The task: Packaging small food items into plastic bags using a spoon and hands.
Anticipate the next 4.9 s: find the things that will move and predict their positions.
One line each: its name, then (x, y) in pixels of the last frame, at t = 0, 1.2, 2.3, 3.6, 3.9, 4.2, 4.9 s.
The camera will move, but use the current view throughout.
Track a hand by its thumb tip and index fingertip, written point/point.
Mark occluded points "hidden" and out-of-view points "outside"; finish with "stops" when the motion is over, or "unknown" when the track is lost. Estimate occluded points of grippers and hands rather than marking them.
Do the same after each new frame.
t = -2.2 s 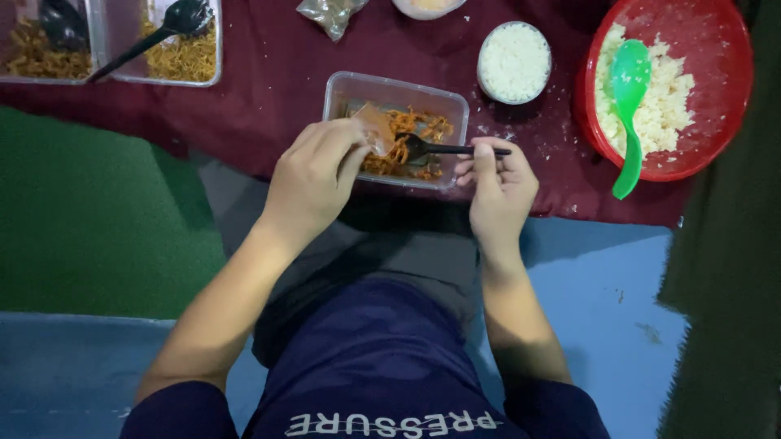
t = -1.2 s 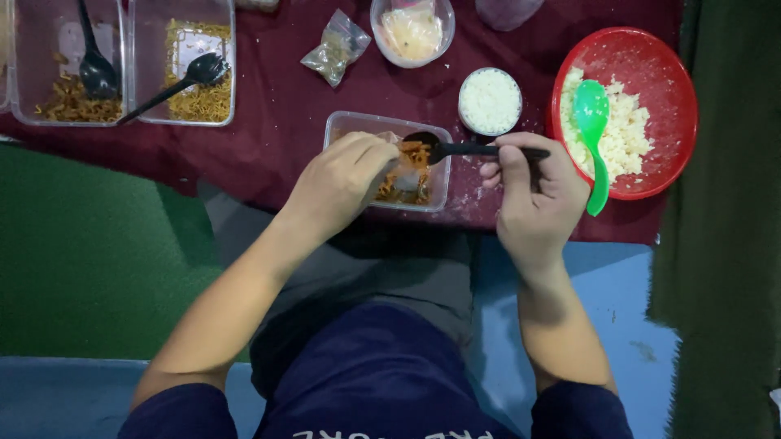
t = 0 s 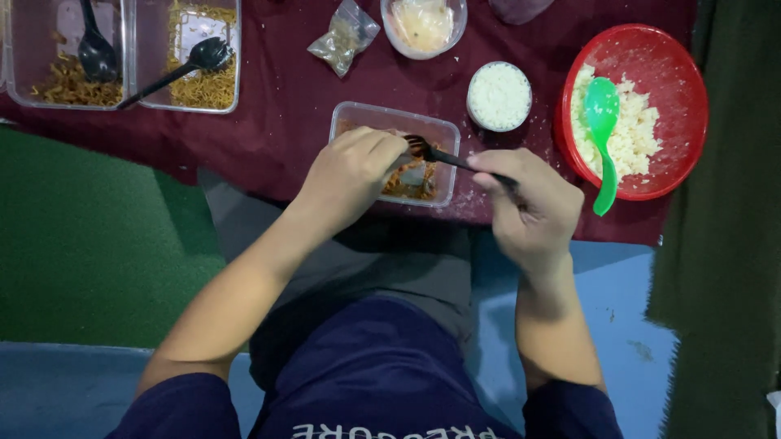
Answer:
black plastic spork: (456, 161) (460, 158) (453, 168) (462, 147) (444, 154) (474, 150) (487, 125)
small zip bag of orange food strips: (393, 149) (377, 138) (371, 145) (374, 136) (371, 139) (385, 142) (403, 147)
left hand: (399, 151)/(401, 151) (373, 143)/(372, 141) (363, 145)/(366, 152) (365, 145)/(366, 143) (364, 149)/(364, 145) (381, 146)/(379, 145) (391, 157)/(397, 149)
right hand: (473, 169)/(470, 161) (477, 169)/(473, 166) (492, 164)/(481, 162) (492, 146)/(482, 145) (478, 151)/(468, 149) (519, 149)/(509, 146) (521, 119)/(512, 117)

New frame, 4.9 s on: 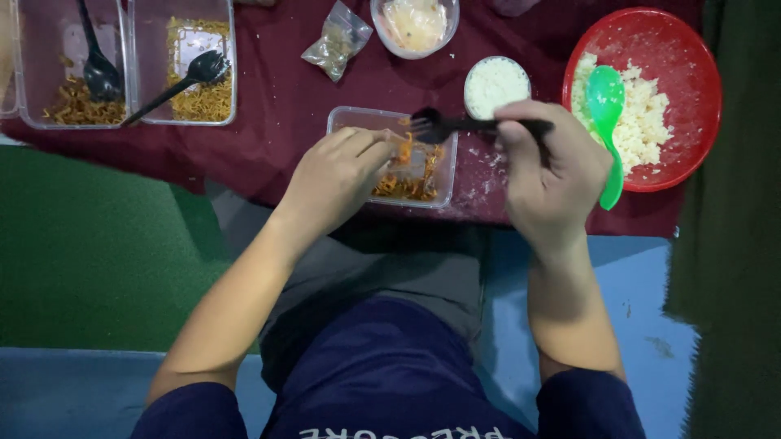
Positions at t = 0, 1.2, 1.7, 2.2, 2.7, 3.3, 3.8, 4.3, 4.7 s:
black plastic spork: (473, 124) (504, 145) (467, 157) (452, 160) stops
clear rectangular tub of orange food strips: (392, 157) (392, 157) (392, 157) (392, 157) (392, 157) (392, 157) (392, 157) (395, 161) (420, 162)
small zip bag of orange food strips: (398, 149) (403, 141) (391, 132) (390, 120) (407, 216) (403, 222) (318, 96) (315, 40) (343, 47)
left hand: (387, 160)/(392, 152) (391, 144)/(391, 149) (389, 119)/(384, 121) (378, 112)/(383, 110) (410, 218)/(409, 192) (402, 224)/(400, 224) (302, 78)/(312, 77) (332, 46)/(293, 18) (352, 71)/(332, 28)
right hand: (507, 116)/(500, 115) (540, 148)/(525, 145) (508, 147)/(501, 145) (485, 163)/(525, 142) (419, 216)/(422, 212) (408, 221)/(409, 222) (446, 190)/(451, 175) (448, 185)/(447, 177) (475, 187)/(471, 175)

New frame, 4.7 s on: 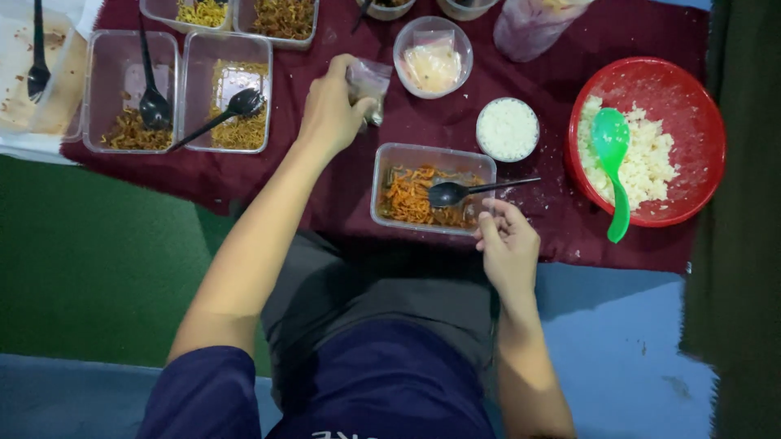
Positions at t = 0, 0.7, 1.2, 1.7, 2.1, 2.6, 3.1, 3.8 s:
black plastic spork: (481, 188) (395, 100) hidden hidden hidden hidden hidden hidden
clear rectangular tub of orange food strips: (433, 189) (352, 132) outside (112, 16) (112, 16) hidden hidden hidden
small zip bag of orange food strips: (366, 85) (356, 96) (346, 107) (356, 115) (352, 117) (363, 156) (402, 181) (417, 159)
small zip bag of greenish-brown food: (372, 110) (355, 96) (342, 85) (352, 88) (354, 90) (378, 142) (419, 191) (435, 170)
left hand: (374, 106)/(358, 69) (266, 123)/(274, 123) outside (96, 49)/(96, 47) (68, 10)/(57, 15) (366, 179)/(354, 156) (394, 188)/(390, 189) (423, 174)/(418, 155)
right hand: (486, 214)/(482, 202) (432, 138)/(428, 120) (364, 122)/(366, 105) (365, 125)/(382, 110) (355, 118)/(373, 113) (371, 166)/(384, 154) (417, 202)/(424, 191) (478, 158)/(552, 133)

